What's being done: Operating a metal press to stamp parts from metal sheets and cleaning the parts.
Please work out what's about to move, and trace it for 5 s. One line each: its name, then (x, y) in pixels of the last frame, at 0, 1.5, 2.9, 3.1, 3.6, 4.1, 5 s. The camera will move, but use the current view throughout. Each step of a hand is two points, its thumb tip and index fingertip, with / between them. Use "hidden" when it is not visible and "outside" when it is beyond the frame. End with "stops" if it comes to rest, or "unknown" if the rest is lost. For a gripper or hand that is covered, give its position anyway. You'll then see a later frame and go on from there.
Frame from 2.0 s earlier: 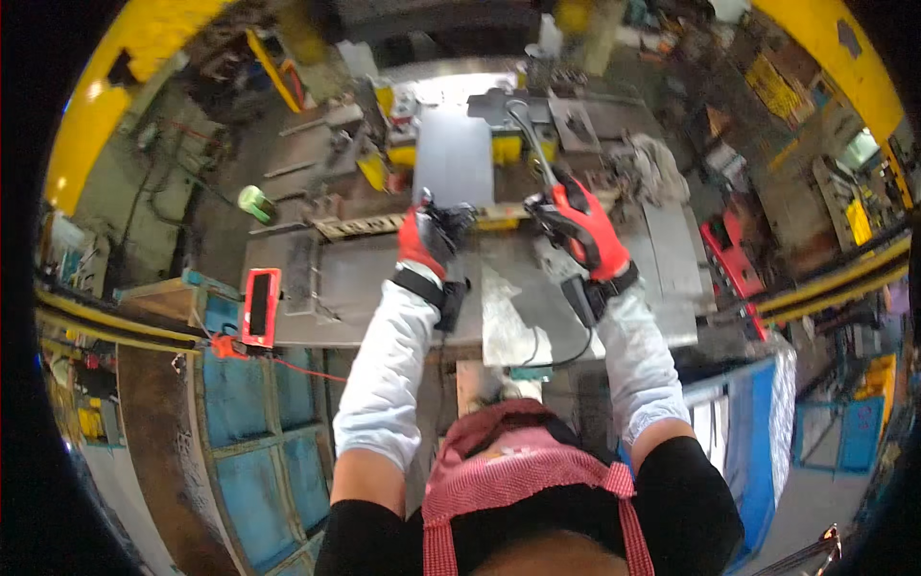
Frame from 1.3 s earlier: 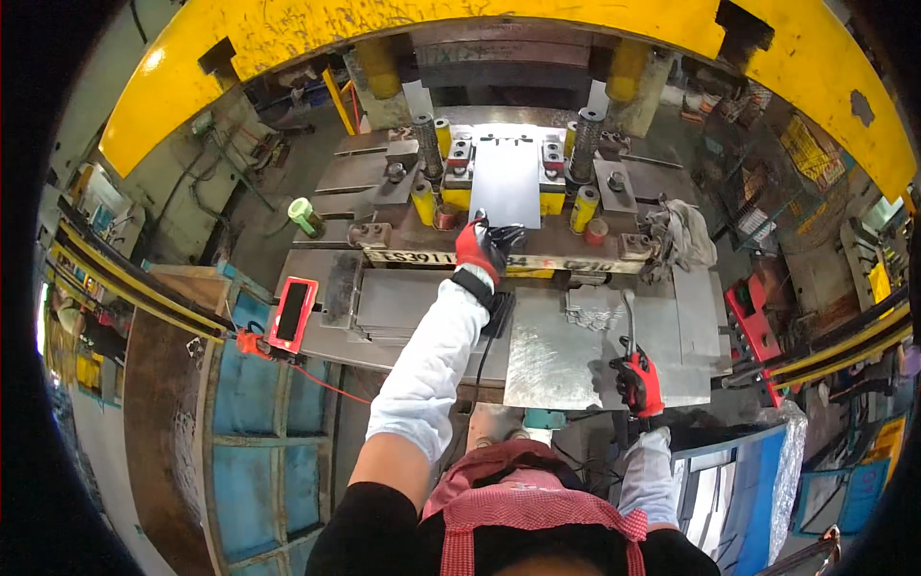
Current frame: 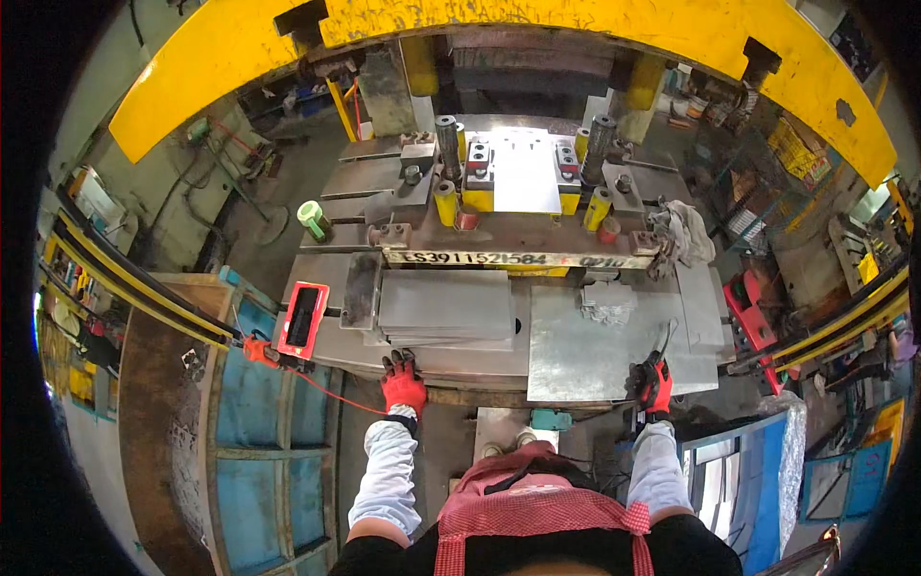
metal pickup wand: (663, 346) (663, 345) (667, 349) (662, 344) (581, 202) (616, 210) (643, 325)
rectangular steel sheet: (525, 173) (525, 173) (525, 173) (525, 173) (525, 173) (525, 173) (505, 177)
small stamped metal part: hidden hidden hidden hidden hidden (568, 170) (606, 296)
left hand: (418, 380)/(408, 357) (415, 379)/(405, 352) (411, 375)/(405, 354) (413, 377)/(405, 355) (408, 375)/(403, 357) (408, 380)/(404, 363) (500, 200)/(506, 197)
right hand: (648, 365)/(651, 364) (648, 362)/(650, 363) (650, 362)/(651, 362) (648, 361)/(650, 363) (589, 248)/(592, 235) (623, 261)/(611, 251) (644, 365)/(643, 339)

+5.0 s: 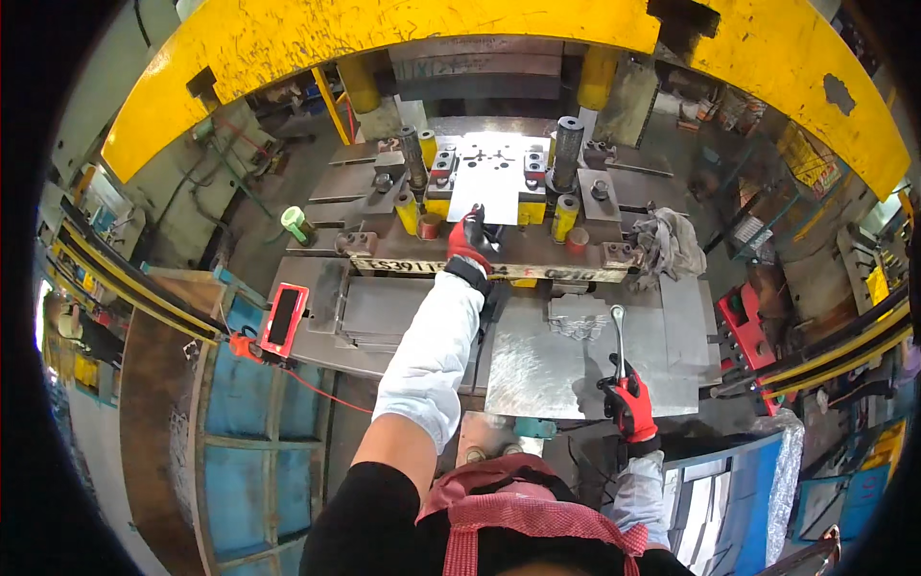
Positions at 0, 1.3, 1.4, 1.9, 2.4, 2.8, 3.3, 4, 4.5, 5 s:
metal pickup wand: (620, 346) (531, 207) (531, 208) (613, 264) (658, 363) stops
rectangular steel sheet: (486, 183) (499, 197) (500, 196) (499, 196) (502, 195) stops
left hand: (479, 207)/(487, 204) (453, 294)/(485, 298) (456, 271)/(487, 272) (463, 240)/(486, 236) (470, 237)/(493, 236) (474, 235)/(494, 235) (471, 234)/(495, 235) (478, 239)/(497, 234) (473, 231)/(494, 231) (468, 234)/(492, 236)
right hand: (615, 387)/(619, 360) (539, 230)/(533, 232) (540, 231)/(535, 233) (604, 301)/(605, 281) (639, 373)/(636, 376) (640, 372)/(637, 373) (641, 372)/(639, 374) (641, 373)/(639, 374) (642, 373)/(642, 372) (634, 367)/(639, 359)

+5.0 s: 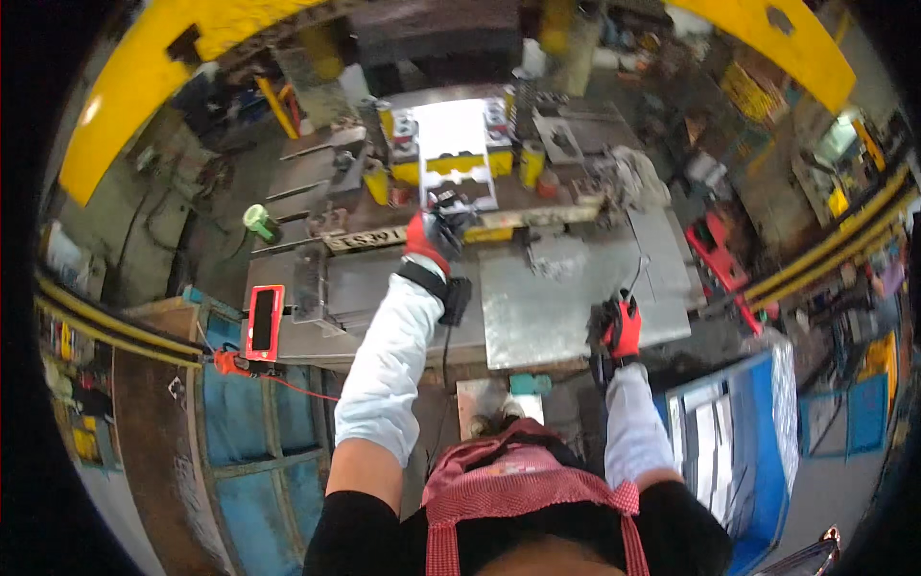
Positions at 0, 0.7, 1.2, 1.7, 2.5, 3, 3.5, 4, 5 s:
metal pickup wand: (635, 281) (537, 207) (587, 279) (593, 274) (466, 252) (481, 291) (534, 263) (498, 221) (632, 281)
rectangular steel sheet: (455, 151) (419, 278) (176, 466) hidden hidden hidden hidden hidden hidden
rectangular steel sheet: (364, 281) (364, 281) (364, 281) (364, 281) (364, 281) (393, 290) (469, 186) (450, 159) (451, 162)
left hand: (425, 199)/(448, 197) (397, 344)/(396, 331) (224, 512)/(225, 502) (376, 400)/(382, 387) (393, 417)/(396, 404) (415, 313)/(431, 306) (451, 221)/(457, 212) (430, 213)/(446, 202) (437, 196)/(457, 192)
right hand: (612, 296)/(615, 288) (561, 215)/(547, 205) (602, 297)/(601, 280) (610, 302)/(600, 288) (490, 271)/(487, 270) (515, 320)/(511, 301) (558, 314)/(543, 292) (523, 256)/(513, 253) (615, 297)/(615, 303)

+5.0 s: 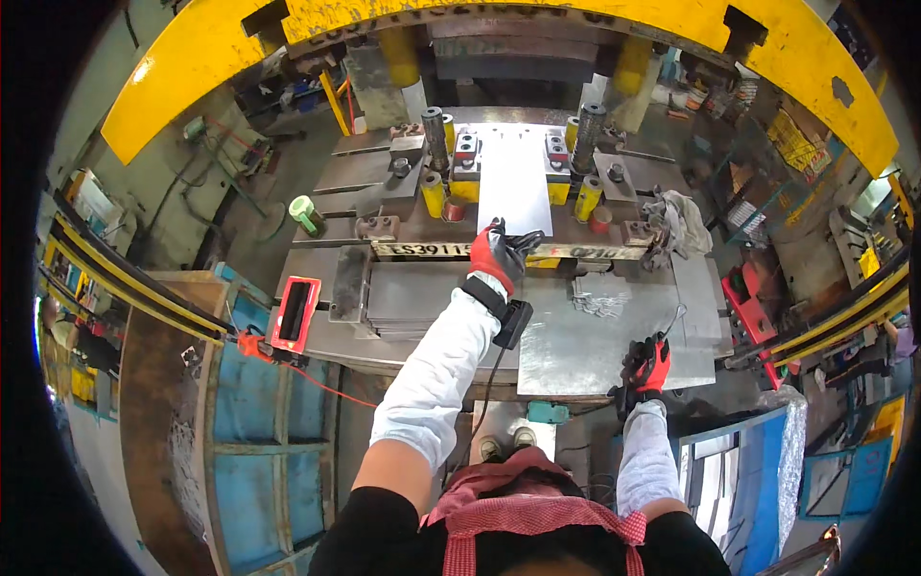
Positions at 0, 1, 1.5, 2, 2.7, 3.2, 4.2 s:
metal pickup wand: (671, 327) (672, 327) (672, 327) (670, 325) (626, 243) (592, 190) (662, 326)
rectangular steel sheet: (514, 184) (515, 181) (518, 215) (513, 180) (511, 185) (512, 202) (514, 164)
small stamped metal part: hidden hidden hidden hidden hidden (550, 153) (600, 289)
right hand: (652, 341)/(651, 346) (653, 340)/(653, 340) (653, 340)/(652, 344) (651, 339)/(650, 340) (617, 286)/(627, 265) (598, 244)/(594, 226) (648, 349)/(646, 353)

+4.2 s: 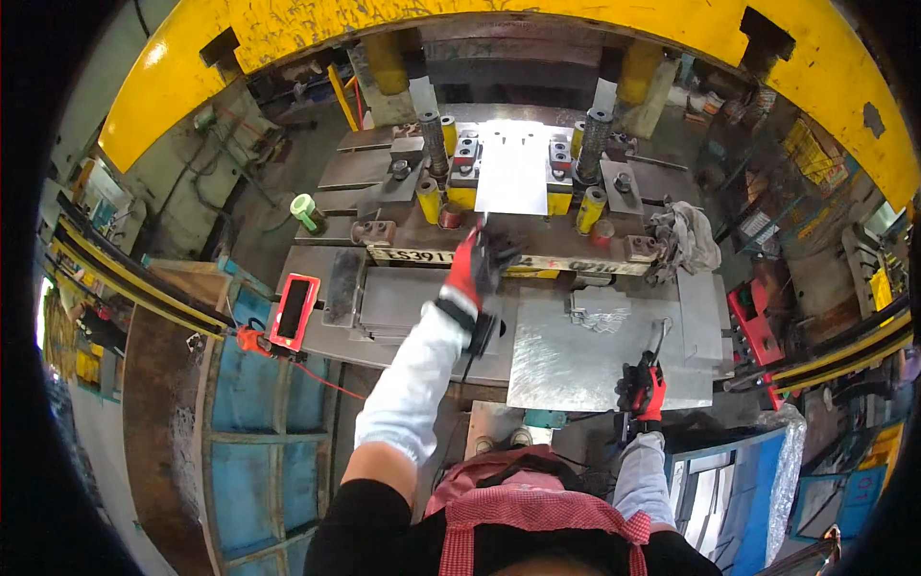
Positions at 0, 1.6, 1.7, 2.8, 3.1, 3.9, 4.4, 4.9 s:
metal pickup wand: (659, 343) (659, 343) (660, 344) (657, 349) (613, 247) (632, 323) (617, 304) (556, 321)
rectangular steel sheet: (512, 173) (512, 173) (512, 173) (512, 173) (512, 173) (506, 175) (497, 261) (512, 328)
left hand: (480, 225)/(497, 221) (412, 382)/(404, 361) (412, 383)/(405, 361) (409, 382)/(403, 360) (413, 384)/(403, 362) (490, 196)/(504, 191) (432, 272)/(435, 261) (429, 256)/(459, 257)
right hand: (642, 366)/(641, 369) (646, 360)/(642, 359) (645, 360)/(643, 360) (641, 368)/(651, 355) (606, 302)/(616, 267) (638, 364)/(632, 344) (629, 364)/(632, 322) (587, 370)/(569, 338)

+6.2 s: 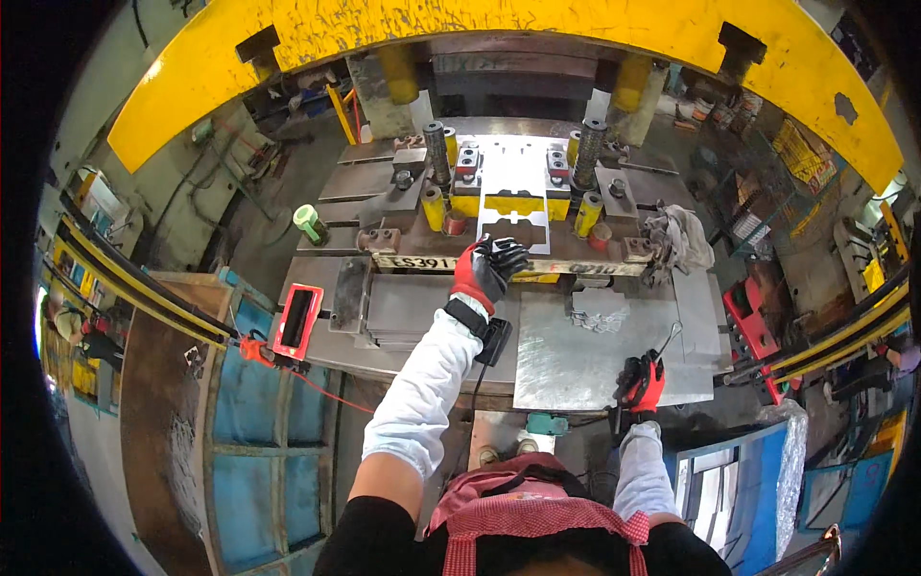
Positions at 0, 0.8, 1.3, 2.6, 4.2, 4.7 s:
metal pickup wand: (666, 343) (666, 344) (664, 344) (638, 298) (642, 350) (676, 367)
rectangular steel sheet: (514, 193) (516, 191) (515, 191) (514, 197) (168, 449) hidden
left hand: (486, 235)/(511, 239) (487, 234)/(512, 237) (485, 234)/(509, 237) (483, 242)/(503, 245) (209, 426)/(216, 411) (501, 405)/(505, 380)
right hand: (646, 360)/(643, 363) (650, 356)/(648, 357) (648, 358)/(646, 357) (621, 330)/(627, 307) (642, 367)/(639, 356) (656, 385)/(658, 390)

